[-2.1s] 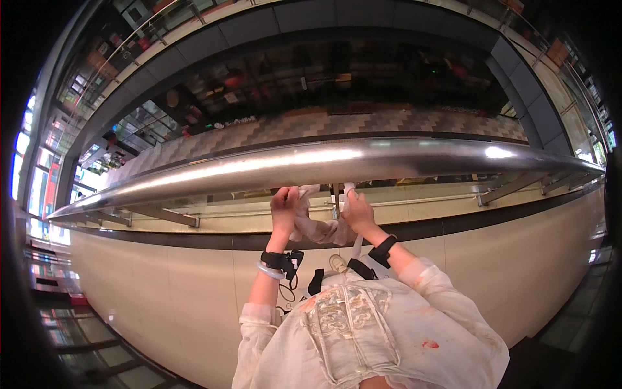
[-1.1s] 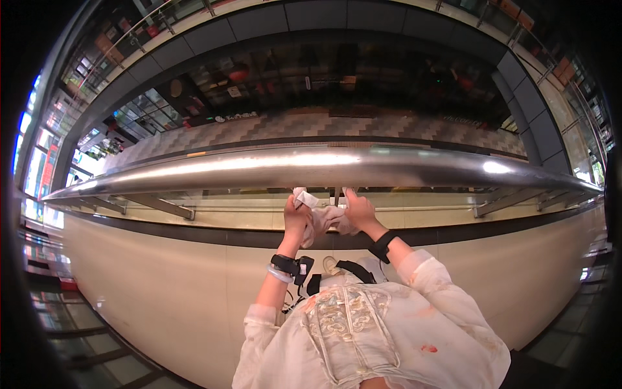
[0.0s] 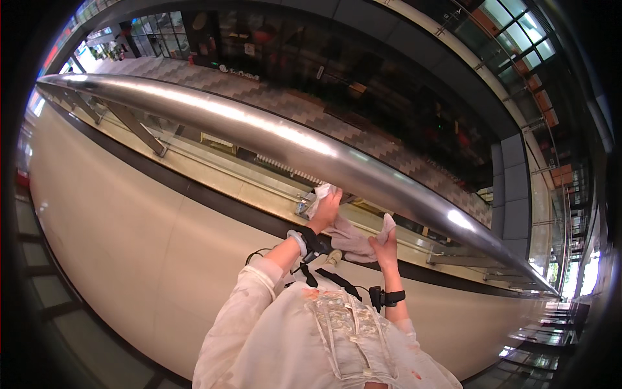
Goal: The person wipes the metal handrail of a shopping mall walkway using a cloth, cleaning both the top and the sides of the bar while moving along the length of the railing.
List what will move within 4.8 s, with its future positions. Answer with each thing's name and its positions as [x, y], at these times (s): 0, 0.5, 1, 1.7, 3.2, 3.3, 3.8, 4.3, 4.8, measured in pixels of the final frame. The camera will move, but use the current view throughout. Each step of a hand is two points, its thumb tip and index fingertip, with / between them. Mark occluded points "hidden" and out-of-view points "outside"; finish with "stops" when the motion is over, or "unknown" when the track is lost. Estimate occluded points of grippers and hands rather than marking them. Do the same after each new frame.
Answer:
pale pinkish-white cloth: [351, 239] [351, 212] [339, 221] [330, 200] [331, 203] [357, 218] [346, 213] [337, 221] [341, 197]
left hand: [343, 197]/[339, 193] [348, 189]/[349, 182] [363, 181]/[368, 168] [340, 172]/[339, 163] [340, 163]/[340, 156] [341, 162]/[341, 156] [343, 176]/[343, 167] [224, 139]/[255, 114] [315, 185]/[313, 175]
right hand: [371, 241]/[386, 220] [358, 204]/[360, 193] [346, 203]/[349, 191] [339, 208]/[357, 190] [354, 183]/[354, 178] [356, 185]/[357, 180] [354, 228]/[371, 212] [375, 248]/[387, 224] [326, 221]/[329, 201]

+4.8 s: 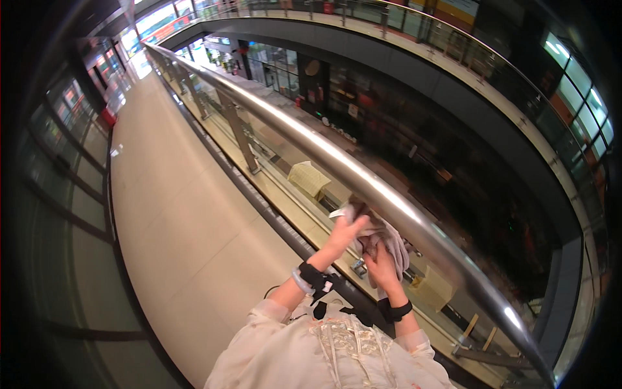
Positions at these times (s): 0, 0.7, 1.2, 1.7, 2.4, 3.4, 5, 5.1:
pale pinkish-white cloth: [385, 236] [251, 222] [209, 183] [203, 130] [222, 109] [222, 127] [221, 112] [220, 112]
left hand: [366, 216]/[368, 211] [209, 184]/[215, 181] [183, 161]/[190, 157] [191, 119]/[193, 115] [216, 94]/[219, 88] [231, 102]/[238, 98] [225, 96]/[228, 98] [225, 96]/[228, 97]
right hand: [368, 256]/[375, 241] [299, 206]/[306, 191] [238, 168]/[245, 153] [216, 135]/[221, 125] [230, 120]/[236, 112] [230, 115]/[246, 113] [228, 107]/[236, 104] [228, 108]/[236, 104]

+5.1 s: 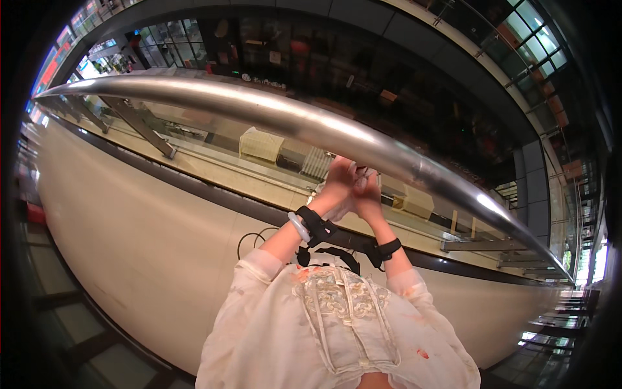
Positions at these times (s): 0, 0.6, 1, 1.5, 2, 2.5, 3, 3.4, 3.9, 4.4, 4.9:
pale pinkish-white cloth: [354, 197] [364, 203] [361, 202] [359, 200] [359, 199] [363, 202] [360, 198] [347, 209] [353, 200] [360, 201] [365, 200]
left hand: [357, 166]/[360, 166] [374, 174]/[374, 168] [369, 173]/[372, 167] [356, 153]/[358, 145] [350, 176]/[351, 170] [362, 171]/[363, 165] [353, 157]/[356, 152] [330, 168]/[325, 168] [347, 161]/[345, 153] [347, 180]/[348, 163] [358, 184]/[362, 165]
right hand: [358, 183]/[367, 170] [380, 182]/[385, 170] [378, 179]/[381, 174] [378, 180]/[382, 172] [378, 180]/[382, 169] [377, 179]/[382, 169] [377, 180]/[381, 171] [376, 181]/[383, 169] [375, 180]/[382, 166] [379, 179]/[386, 168] [380, 180]/[385, 169]

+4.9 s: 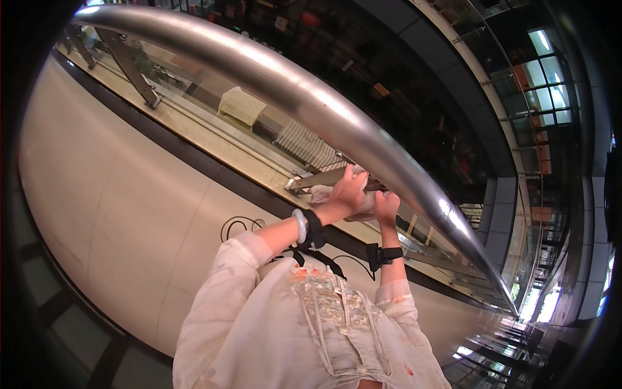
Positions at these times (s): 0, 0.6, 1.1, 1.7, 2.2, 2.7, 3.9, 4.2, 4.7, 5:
pale pinkish-white cloth: [361, 207] [357, 207] [351, 205] [340, 204] [329, 201] [320, 191] [330, 191] [329, 191] [318, 180] [313, 181]
left hand: [358, 190]/[367, 172] [356, 180]/[366, 162] [340, 183]/[348, 170] [339, 175]/[341, 169] [327, 176]/[325, 171] [326, 157]/[333, 143] [365, 172]/[378, 157] [363, 170]/[379, 153] [333, 158]/[342, 139] [329, 158]/[339, 137]
right hand: [379, 190]/[386, 180] [378, 192]/[385, 181] [372, 191]/[377, 181] [353, 192]/[354, 186] [346, 192]/[344, 184] [341, 181]/[341, 172] [337, 189]/[357, 183] [330, 185]/[348, 175] [330, 186]/[342, 179] [317, 198]/[326, 190]

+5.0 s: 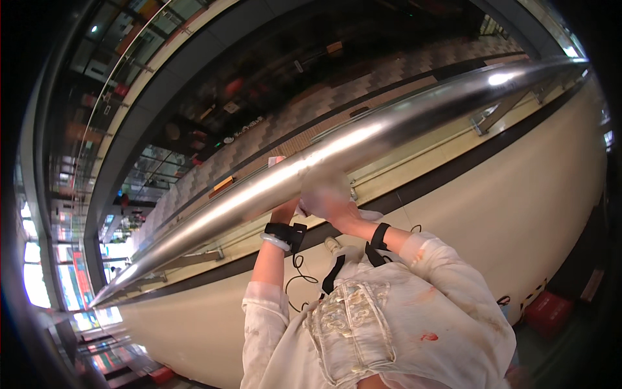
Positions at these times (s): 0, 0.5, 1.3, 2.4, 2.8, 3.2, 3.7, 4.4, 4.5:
pale pinkish-white cloth: [308, 205] [312, 205] [314, 204] [290, 217] [305, 223] [278, 238] [222, 270] [184, 307] [182, 306]
left hand: [299, 181]/[284, 163] [302, 178]/[296, 170] [302, 181]/[302, 173] [226, 189]/[220, 180] [223, 230]/[236, 196] [181, 267]/[188, 221] [159, 282]/[163, 260] [168, 319]/[165, 314] [166, 317]/[163, 314]
right hand: [328, 209]/[326, 198] [320, 196]/[317, 185] [306, 195]/[312, 184] [331, 210]/[328, 196] [333, 214]/[323, 192] [337, 210]/[329, 183] [253, 215]/[250, 203] [157, 262]/[160, 266] [158, 267]/[158, 267]

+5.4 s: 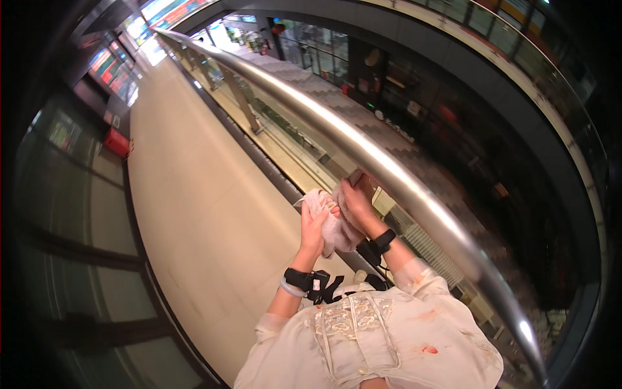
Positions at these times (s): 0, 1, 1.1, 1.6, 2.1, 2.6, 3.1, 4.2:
pale pinkish-white cloth: [335, 226] [348, 233] [346, 234] [355, 225] [347, 239] [356, 240] [362, 236] [353, 210]
left hand: [326, 210]/[318, 195] [376, 190]/[377, 183] [377, 189]/[378, 185] [375, 192]/[377, 186] [371, 178]/[371, 178] [370, 177]/[378, 180] [361, 180]/[367, 182] [372, 183]/[378, 179]
right hand: [344, 187]/[348, 177] [365, 224]/[388, 214] [365, 225]/[388, 214] [368, 218]/[390, 206] [382, 237]/[405, 233] [389, 248]/[411, 246] [387, 249]/[406, 247] [360, 226]/[371, 214]

